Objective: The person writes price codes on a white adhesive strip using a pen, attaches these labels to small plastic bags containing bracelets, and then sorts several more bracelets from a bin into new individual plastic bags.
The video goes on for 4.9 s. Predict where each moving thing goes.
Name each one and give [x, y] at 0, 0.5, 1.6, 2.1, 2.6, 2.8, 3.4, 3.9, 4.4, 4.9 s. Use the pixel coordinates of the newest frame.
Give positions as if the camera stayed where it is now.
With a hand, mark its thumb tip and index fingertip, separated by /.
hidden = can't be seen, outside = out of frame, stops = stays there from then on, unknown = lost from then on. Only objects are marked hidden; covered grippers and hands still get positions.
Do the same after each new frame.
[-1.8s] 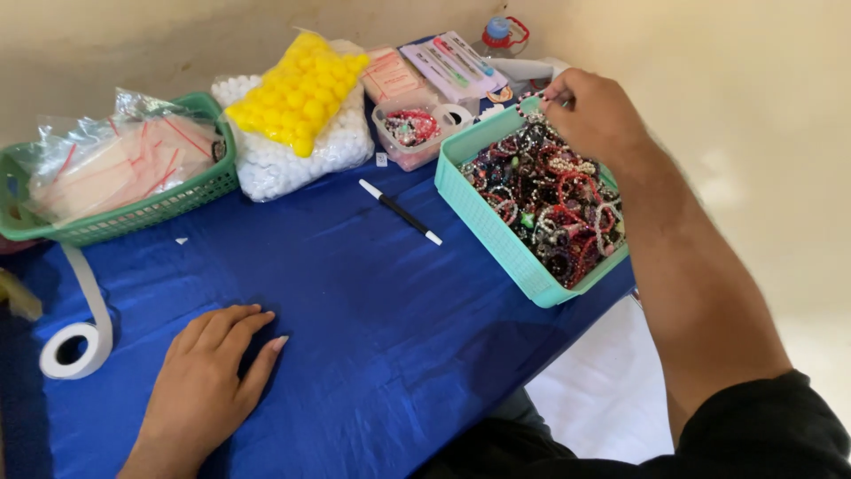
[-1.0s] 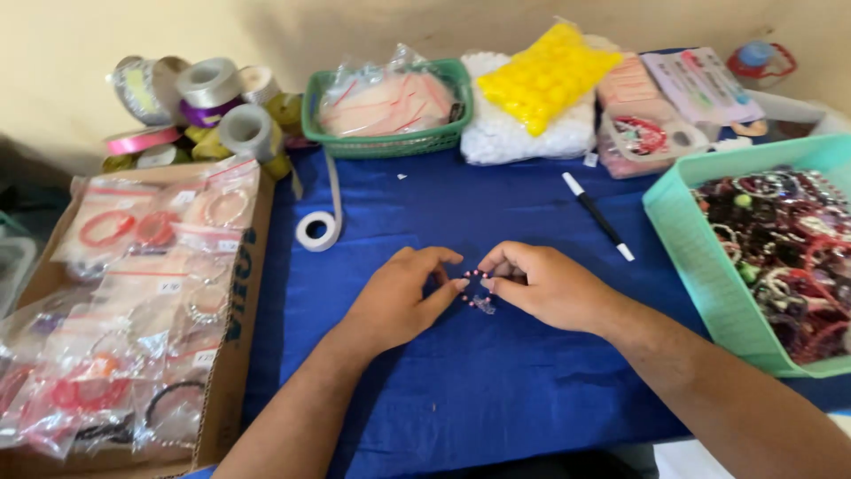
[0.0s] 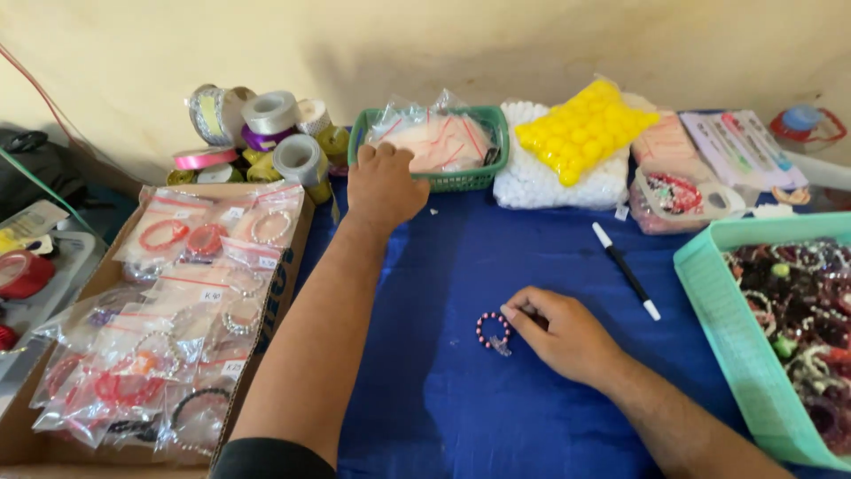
pink and dark bead bracelet with charm: [493, 330] [493, 330] [493, 330] [493, 330] [493, 330] [493, 330] [493, 330] [488, 313] [479, 315] [474, 326]
small clear zip bag: hidden hidden [482, 334] [476, 356] [463, 355] [459, 358] [452, 345] [449, 324] [443, 324] [456, 344]
left hand: [420, 175]/[409, 157] [410, 171]/[409, 173] [480, 329]/[458, 272] [484, 333]/[484, 322] [473, 321]/[478, 309] [474, 324]/[479, 313] [485, 376]/[476, 317] [472, 363]/[458, 294] [469, 359]/[455, 293] [476, 379]/[473, 306]
right hand: [509, 314]/[508, 314] [507, 320]/[508, 321] [505, 318]/[496, 323] [512, 305]/[496, 328] [506, 330]/[490, 327] [500, 340]/[486, 337] [499, 334]/[488, 328] [497, 339]/[499, 319] stops

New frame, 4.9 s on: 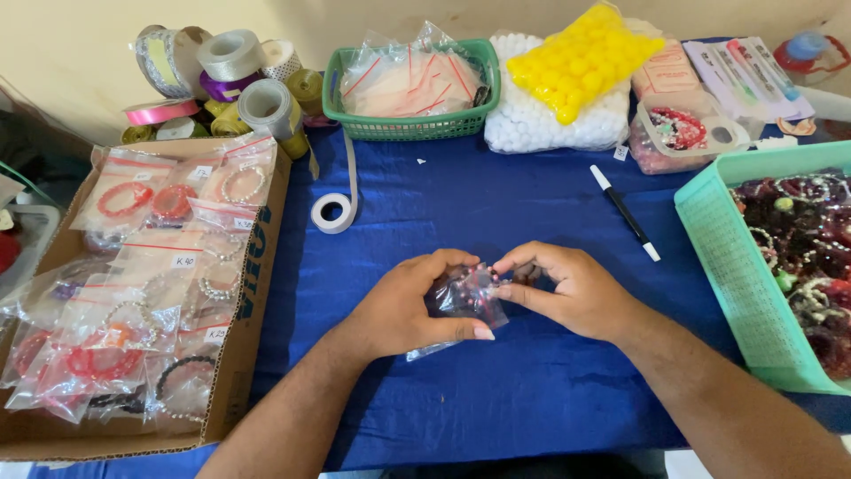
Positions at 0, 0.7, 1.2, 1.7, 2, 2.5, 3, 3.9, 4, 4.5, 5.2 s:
pink and dark bead bracelet with charm: [477, 286] [470, 306] [464, 309] [465, 319] [477, 325] [485, 330] [487, 335] [498, 345] [498, 345] [495, 337] [479, 324]
small clear zip bag: [460, 306] [470, 316] [464, 306] [467, 307] [479, 305] [481, 300] [485, 307] [493, 318] [493, 318] [489, 310] [473, 299]
left hand: [484, 341]/[476, 265] [473, 299]/[481, 265] [469, 282]/[472, 260] [469, 284]/[468, 261] [474, 290]/[475, 273] [456, 264]/[464, 269] [461, 267]/[473, 274] [470, 278]/[479, 284] [470, 278]/[477, 284] [465, 274]/[470, 282] [454, 263]/[457, 266]
right hand: [504, 295]/[498, 274] [501, 298]/[495, 290] [502, 320]/[488, 300] [506, 290]/[497, 260] [511, 275]/[505, 233] [510, 270]/[513, 276] [509, 279]/[510, 282] [490, 281]/[489, 284] [490, 281]/[488, 284] [503, 278]/[509, 280] [496, 291]/[495, 242]

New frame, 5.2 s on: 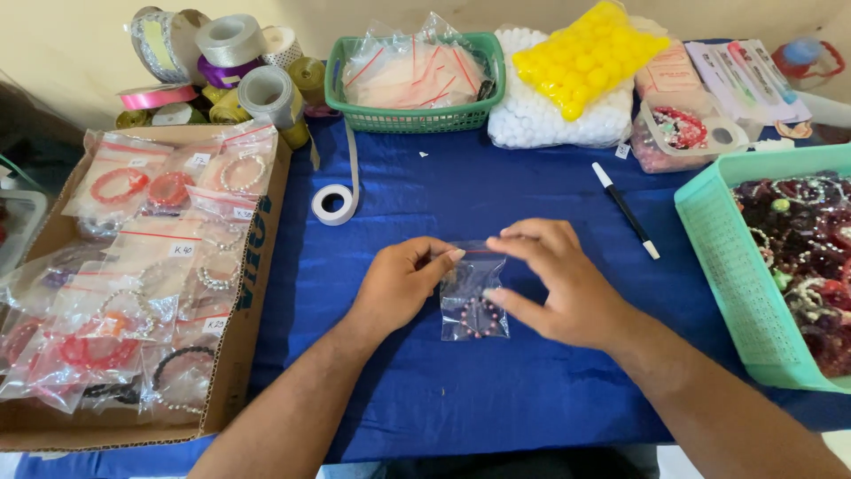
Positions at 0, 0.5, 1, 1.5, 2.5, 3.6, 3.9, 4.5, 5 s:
pink and dark bead bracelet with charm: [480, 318] [463, 264] [438, 208] [480, 206] [497, 206] stops
small clear zip bag: [475, 293] [459, 243] [436, 190] [478, 184] [489, 190] stops
white and pink bead bracelet: hidden hidden hidden hidden hidden [633, 224] [484, 298] [481, 285] [493, 288]
left hand: [457, 256]/[459, 260] [446, 250]/[429, 235] [482, 292]/[461, 295] [483, 301]/[461, 303] [482, 302]/[469, 285] [485, 299]/[476, 281] [478, 305]/[469, 294] [474, 279]/[456, 248] [429, 136]/[414, 127]
right hand: [500, 285]/[501, 236] [462, 296]/[450, 256] [438, 232]/[425, 188] [475, 226]/[470, 189] [786, 186]/[770, 177] [652, 226]/[660, 215] [495, 294]/[498, 290] [486, 275]/[492, 270] [490, 280]/[495, 277]

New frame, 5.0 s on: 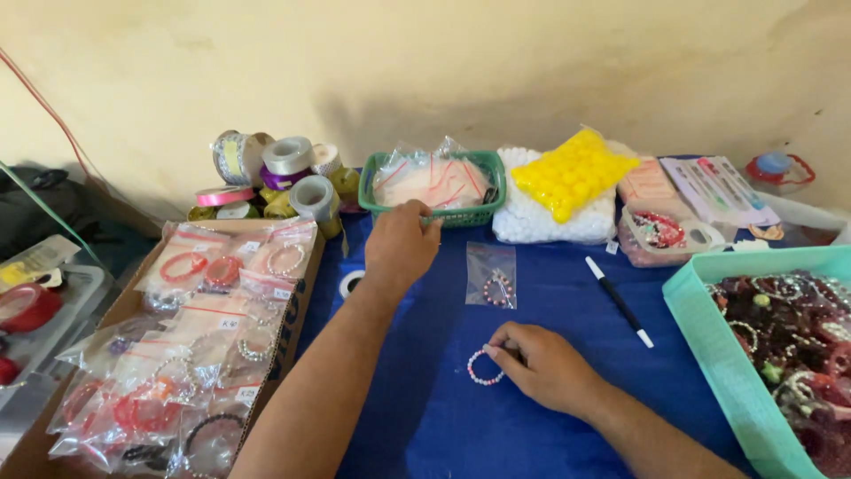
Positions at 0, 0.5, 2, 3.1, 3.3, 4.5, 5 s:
white and pink bead bracelet: [485, 367] [485, 367] [485, 367] [485, 367] [485, 367] [499, 337] [492, 338]
small clear zip bag: hidden hidden [488, 346] [471, 375] [455, 361] [444, 363] [456, 371]
left hand: [440, 224]/[428, 215] [423, 211]/[420, 209] [473, 310]/[476, 311] [475, 345]/[481, 328] [462, 332]/[463, 317] [455, 337]/[446, 312] [466, 349]/[465, 321]
right hand: [491, 355]/[496, 353] [496, 360]/[499, 353] [510, 331]/[510, 338] [508, 331]/[510, 342] [522, 320]/[509, 321] [505, 349]/[506, 326] [504, 338]/[499, 330]

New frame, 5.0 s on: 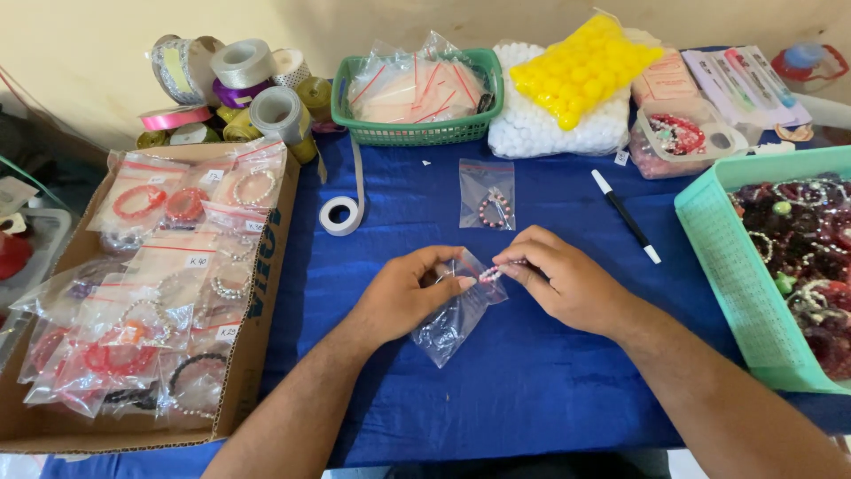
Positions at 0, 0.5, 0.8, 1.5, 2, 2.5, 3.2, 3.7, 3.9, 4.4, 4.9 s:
white and pink bead bracelet: [496, 273] [487, 278] [483, 280] [483, 289] [498, 292] [486, 328] [476, 332] [479, 336] [487, 348] stops
small clear zip bag: [457, 309] [463, 323] [468, 329] [471, 317] [476, 304] [485, 310] [476, 301] [480, 307] [487, 316] [491, 319] [489, 325]
left hand: [467, 285]/[464, 256] [476, 293]/[478, 268] [477, 295]/[478, 281] [469, 279]/[470, 266] [467, 275]/[469, 264] [474, 289]/[483, 277] [453, 261]/[470, 266] [456, 266]/[473, 268] [466, 274]/[480, 276] [466, 275]/[477, 280] [472, 282]/[478, 289]
right hand: [507, 271]/[502, 263] [510, 273]/[503, 253] [512, 270]/[503, 253] [504, 284]/[499, 283] [509, 280]/[510, 273] [508, 278]/[503, 269] [509, 263]/[506, 267] [509, 271]/[507, 275] [497, 282]/[495, 282] [497, 282]/[494, 282] [492, 288]/[493, 290]

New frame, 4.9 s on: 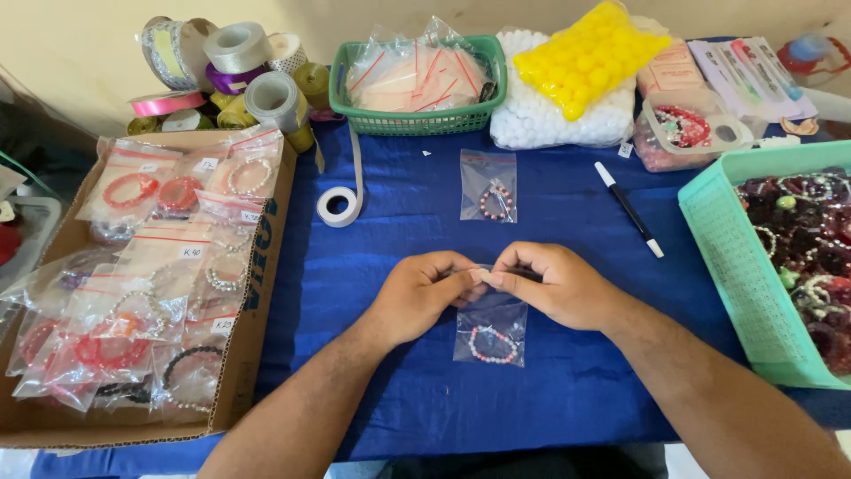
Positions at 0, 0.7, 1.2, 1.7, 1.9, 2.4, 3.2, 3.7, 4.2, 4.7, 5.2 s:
white and pink bead bracelet: [493, 345] [483, 327] [490, 292] [490, 205] stops
small clear zip bag: [491, 318] [486, 296] [487, 258] [496, 183] stops
black bracelet with green charm: hidden hidden hidden hidden hidden hidden hidden hidden [844, 151] [637, 218] [508, 269]
left hand: [476, 274]/[481, 281] [462, 251]/[469, 258] [446, 233]/[464, 223] [453, 243]/[440, 208] [457, 245]/[449, 214] [463, 249]/[462, 227] [444, 251]/[452, 244] [439, 251]/[445, 247] [440, 252]/[445, 249] [485, 280]/[482, 257] [492, 284]/[497, 267]
right hand: [496, 281]/[496, 282] [518, 255]/[507, 263] [502, 274]/[495, 267] [508, 181]/[508, 187] [511, 180]/[533, 152] [491, 212]/[499, 180] [816, 112]/[813, 99] [792, 204]/[780, 183] outside [660, 201]/[664, 186] [513, 253]/[519, 246]

